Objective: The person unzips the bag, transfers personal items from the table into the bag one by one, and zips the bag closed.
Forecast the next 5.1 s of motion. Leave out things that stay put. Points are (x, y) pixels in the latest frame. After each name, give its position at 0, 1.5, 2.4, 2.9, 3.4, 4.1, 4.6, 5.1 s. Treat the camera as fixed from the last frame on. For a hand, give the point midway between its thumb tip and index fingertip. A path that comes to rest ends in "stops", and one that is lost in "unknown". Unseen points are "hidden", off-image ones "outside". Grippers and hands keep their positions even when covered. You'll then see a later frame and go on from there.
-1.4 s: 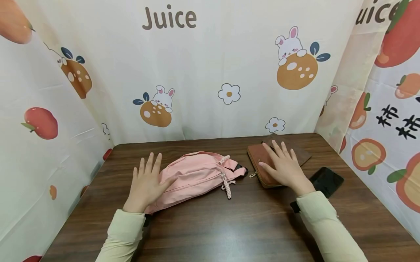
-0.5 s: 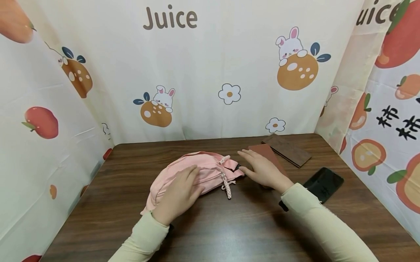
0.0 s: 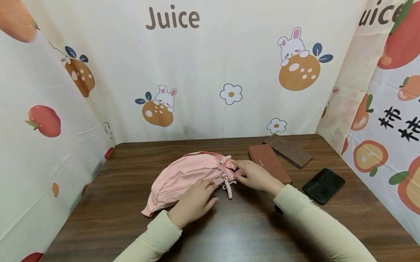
left hand: (218, 194) (231, 194) (231, 192) (229, 195) (226, 189) (213, 188) (212, 189) (209, 189)
right hand: (233, 169) (235, 176) stops

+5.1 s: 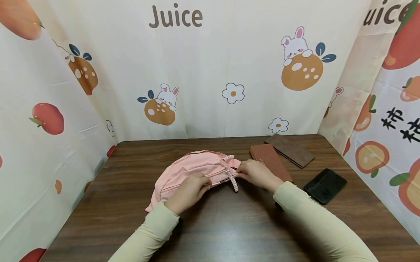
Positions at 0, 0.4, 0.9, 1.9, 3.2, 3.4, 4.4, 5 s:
left hand: (210, 188) (206, 191) (202, 191) (187, 198) (168, 202) (165, 203) (152, 208) (157, 206)

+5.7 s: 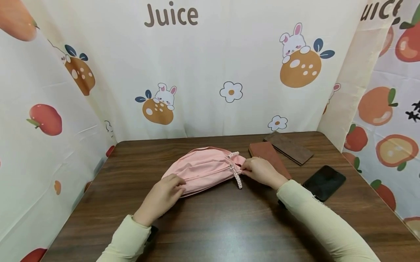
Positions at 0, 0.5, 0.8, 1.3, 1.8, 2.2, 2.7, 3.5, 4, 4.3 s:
left hand: (184, 189) (199, 189) (200, 188) (199, 186) (198, 187) (195, 186) (196, 183) stops
right hand: (242, 173) (241, 175) (242, 174) (242, 173) (241, 174) (242, 173) (243, 171) (264, 151) (274, 151) (274, 154)

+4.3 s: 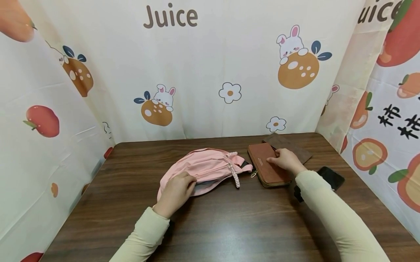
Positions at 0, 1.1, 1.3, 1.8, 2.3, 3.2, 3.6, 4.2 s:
reddish-brown zippered wallet: (268, 164) (269, 164) (269, 164) (269, 163) (270, 161) (260, 158) (252, 170) (245, 191)
right hand: (273, 155) (274, 161) (275, 159) (275, 158) (277, 154) (267, 152) (258, 164) (250, 183)

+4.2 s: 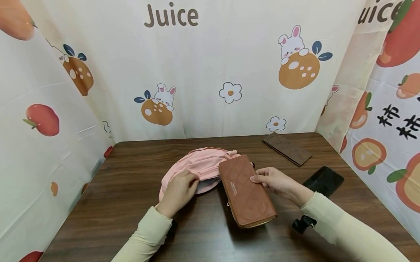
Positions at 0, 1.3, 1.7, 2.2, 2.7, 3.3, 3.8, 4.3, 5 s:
reddish-brown zippered wallet: (246, 191) (232, 211) (232, 212) (226, 207) (220, 198) (217, 191) stops
right hand: (251, 182) (234, 201) (233, 202) (230, 197) (226, 191) (223, 186) (223, 179) (225, 181) (227, 189)

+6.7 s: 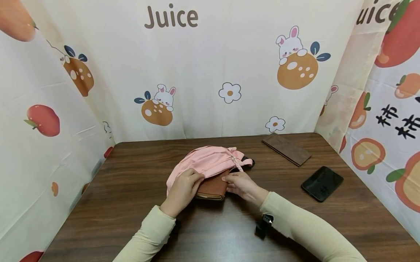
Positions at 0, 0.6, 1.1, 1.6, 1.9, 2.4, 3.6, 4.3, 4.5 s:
left hand: (204, 181) (205, 181) (201, 182) (195, 181) (196, 181) (197, 180) (197, 178) (202, 179) (202, 179)
right hand: (222, 180) (220, 179) (225, 180) (225, 178) (223, 178) (225, 178) (221, 175) (211, 176) (211, 177)

